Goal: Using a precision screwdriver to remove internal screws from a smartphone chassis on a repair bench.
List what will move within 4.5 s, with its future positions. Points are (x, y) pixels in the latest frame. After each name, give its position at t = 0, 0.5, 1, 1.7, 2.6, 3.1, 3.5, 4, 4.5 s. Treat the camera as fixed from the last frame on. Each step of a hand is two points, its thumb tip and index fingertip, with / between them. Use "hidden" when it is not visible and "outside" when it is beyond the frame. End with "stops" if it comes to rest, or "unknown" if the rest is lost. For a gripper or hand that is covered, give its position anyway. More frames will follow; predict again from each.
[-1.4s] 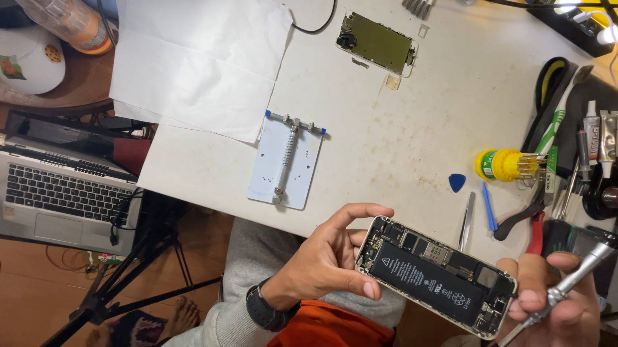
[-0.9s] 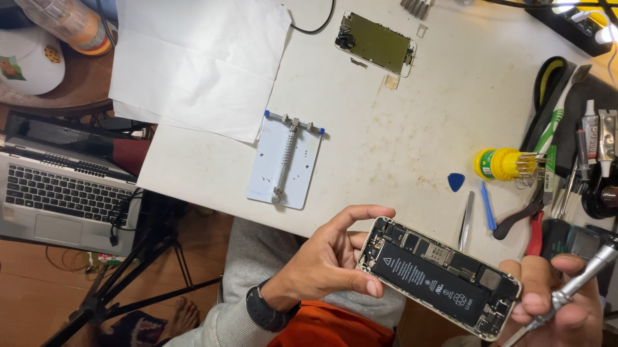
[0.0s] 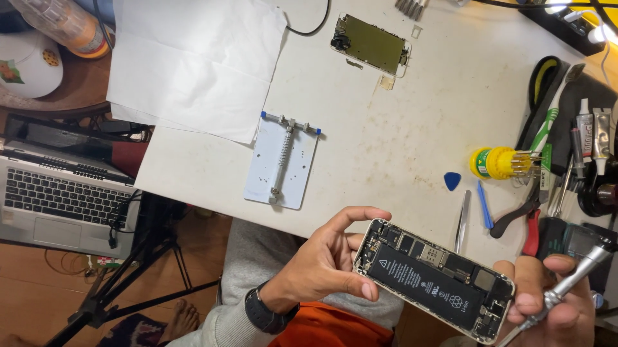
open smartphone chassis with battery: (434, 281) (433, 280) (415, 253) (400, 225) stops
silver precision screwdriver: (553, 298) (549, 298) (505, 282) (470, 271) (468, 270) (466, 268) (465, 268) (466, 267) (465, 260)
left hand: (375, 294)/(389, 216) (379, 292)/(386, 214) (376, 268)/(374, 196) (367, 244)/(358, 178) (362, 243)/(360, 182) (361, 249)/(358, 184) (362, 249)/(358, 183) (362, 243)/(360, 179) (361, 238)/(360, 177)
right hand: (569, 308)/(549, 262) (564, 310)/(547, 261) (521, 279)/(511, 238) (491, 256)/(482, 224) (488, 259)/(476, 225) (485, 256)/(475, 223) (486, 253)/(473, 222) (486, 254)/(475, 222) (487, 246)/(476, 216)

